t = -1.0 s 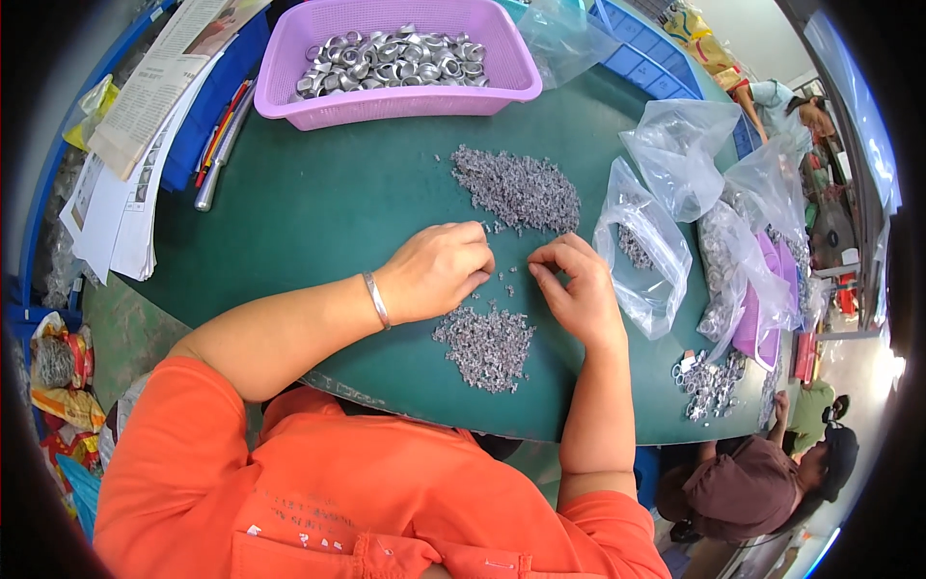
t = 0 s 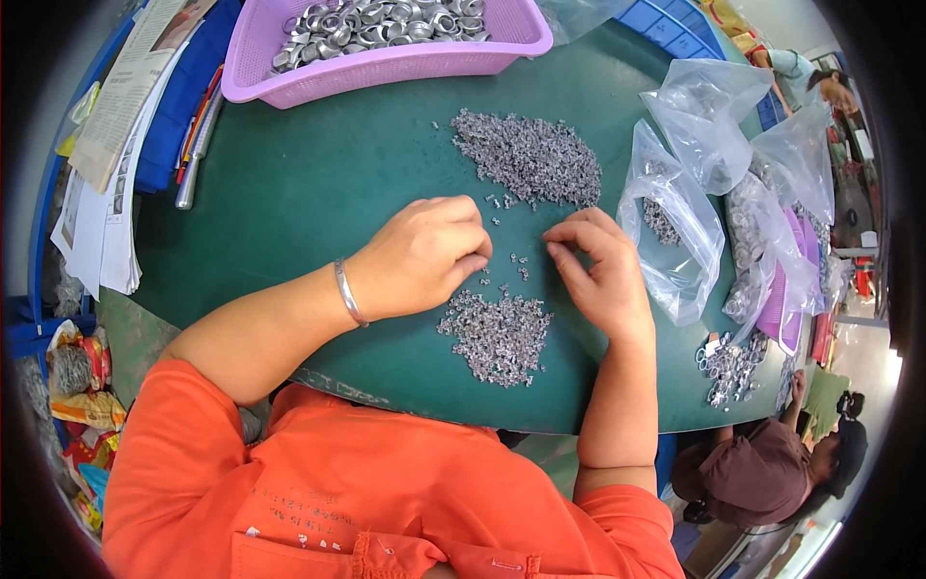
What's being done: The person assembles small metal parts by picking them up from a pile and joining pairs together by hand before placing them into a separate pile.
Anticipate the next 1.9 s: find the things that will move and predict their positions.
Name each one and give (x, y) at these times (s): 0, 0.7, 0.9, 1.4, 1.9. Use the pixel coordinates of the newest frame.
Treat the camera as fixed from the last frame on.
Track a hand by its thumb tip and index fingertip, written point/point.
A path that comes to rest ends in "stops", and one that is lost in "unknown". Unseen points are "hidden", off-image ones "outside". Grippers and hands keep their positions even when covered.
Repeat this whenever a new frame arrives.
small grey metal part: (486, 262) (527, 246) hidden hidden hidden
small grey metal part: (546, 240) (524, 256) (523, 275) hidden hidden
left hand: (475, 262)/(478, 259) (483, 262)/(506, 252) (486, 267)/(503, 258) (492, 252)/(492, 246) (478, 209)/(487, 200)
right hand: (551, 250)/(549, 239) (541, 276)/(534, 263) (535, 292)/(524, 277) (525, 286)/(517, 276) (500, 248)/(489, 219)

